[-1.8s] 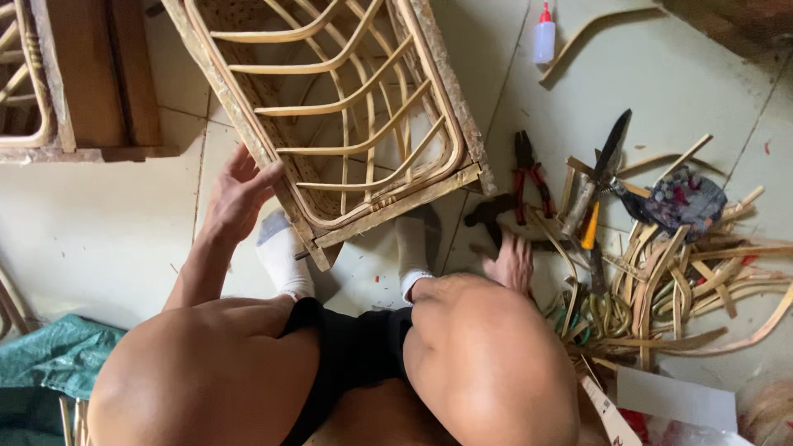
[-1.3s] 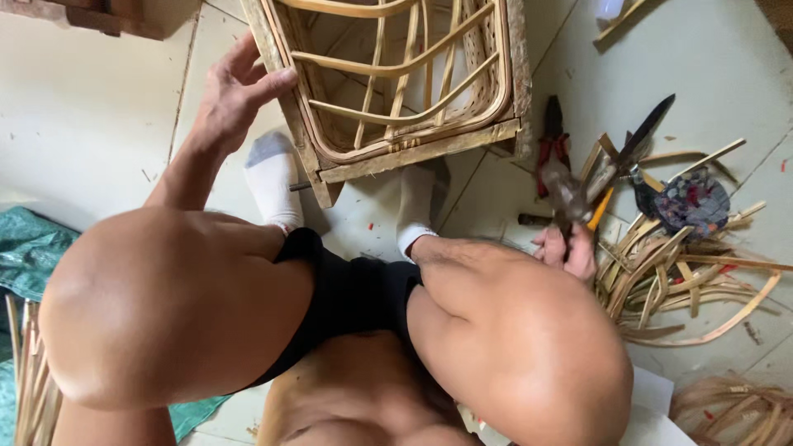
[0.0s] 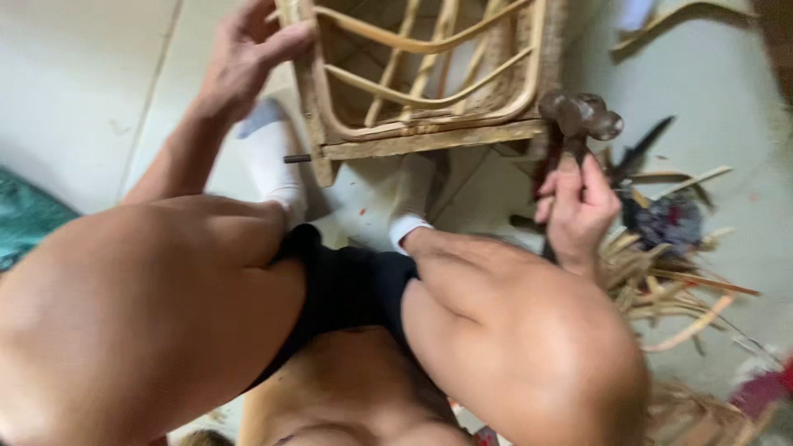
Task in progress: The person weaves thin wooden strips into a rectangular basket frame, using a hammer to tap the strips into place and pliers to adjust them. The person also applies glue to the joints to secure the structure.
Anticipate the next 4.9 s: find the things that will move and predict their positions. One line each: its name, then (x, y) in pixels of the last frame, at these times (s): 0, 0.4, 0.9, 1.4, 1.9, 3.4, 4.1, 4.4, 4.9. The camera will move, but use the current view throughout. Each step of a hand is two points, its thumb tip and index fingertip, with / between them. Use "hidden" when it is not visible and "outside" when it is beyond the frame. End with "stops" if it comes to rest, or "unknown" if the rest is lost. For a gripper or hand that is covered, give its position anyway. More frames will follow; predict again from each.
rattan basket in wooden mold: (428, 56) outside outside outside outside outside outside outside outside
claw hammer: (572, 149) (652, 66) outside outside outside (514, 207) stops
glue bottle with red cap: (634, 12) (634, 12) (634, 12) (634, 12) (634, 12) (634, 12) outside outside outside
left hand: (327, 10)/outside (355, 13)/outside (352, 14)/outside (354, 7)/outside (353, 14)/outside (350, 22)/outside (349, 40)/outside stops
right hand: (444, 321)/(438, 293) (633, 74)/(617, 79) outside outside outside (536, 196)/(531, 196) outside outside outside

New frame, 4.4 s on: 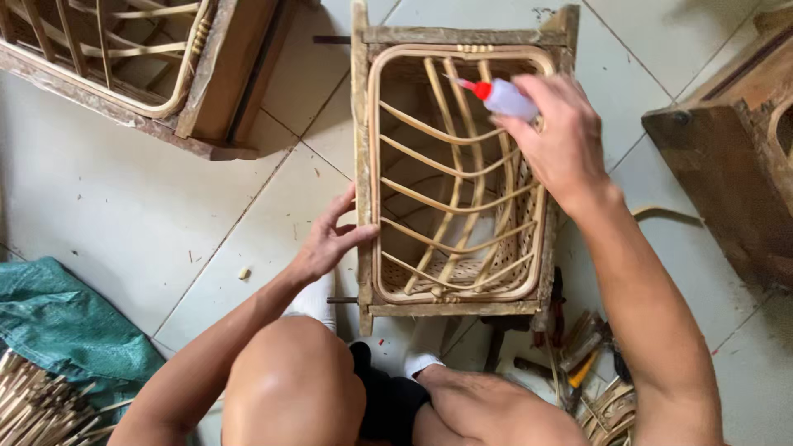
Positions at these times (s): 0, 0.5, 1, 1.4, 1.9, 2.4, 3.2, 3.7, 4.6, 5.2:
rattan basket in wooden mold: (461, 173) (457, 169) (458, 169) (458, 171) (458, 173) (454, 174) (446, 169) stops
glue bottle with red cap: (506, 98) (461, 51) (460, 46) (491, 49) (527, 51) (569, 53) (584, 147) (567, 144) (561, 205) (552, 263)
right hand: (495, 118)/(512, 84) (475, 72)/(478, 42) (473, 59)/(475, 38) (501, 61)/(508, 41) (535, 65)/(542, 42) (570, 70)/(583, 47) (582, 154)/(577, 154) (568, 141)/(563, 156) (560, 209)/(556, 214) (547, 260)/(546, 261)

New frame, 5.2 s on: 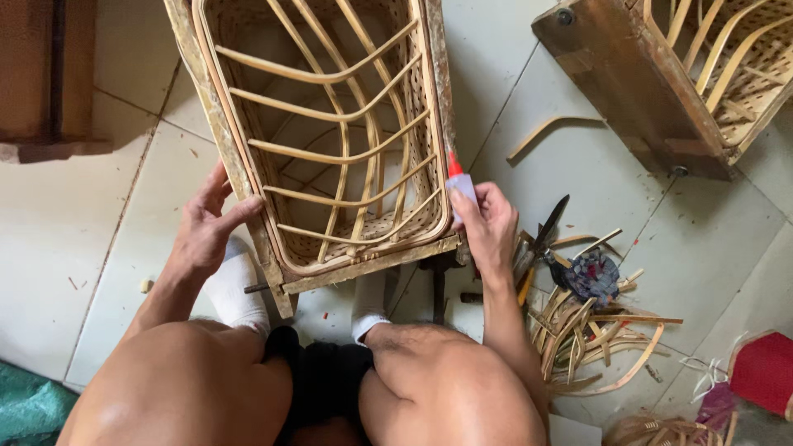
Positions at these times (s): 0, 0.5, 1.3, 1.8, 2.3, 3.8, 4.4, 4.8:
rattan basket in wooden mold: (328, 120) (323, 125) (327, 145) (330, 129) (341, 126) (337, 119) stops
glue bottle with red cap: (461, 192) (456, 212) (456, 264) (468, 250) (448, 232) (374, 235) (332, 238) (339, 237)
left hand: (259, 204)/(240, 150) (256, 208)/(235, 150) (268, 200)/(227, 148) (232, 101)/(215, 53) (254, 221)/(219, 175) (262, 224)/(217, 178) (250, 221)/(215, 182) (244, 221)/(215, 184)
right hand: (456, 191)/(459, 191) (452, 214)/(457, 220) (451, 267)/(457, 273) (461, 260)/(478, 237) (458, 242)/(458, 216) (384, 247)/(377, 220) (345, 251)/(335, 223) (346, 250)/(339, 220)

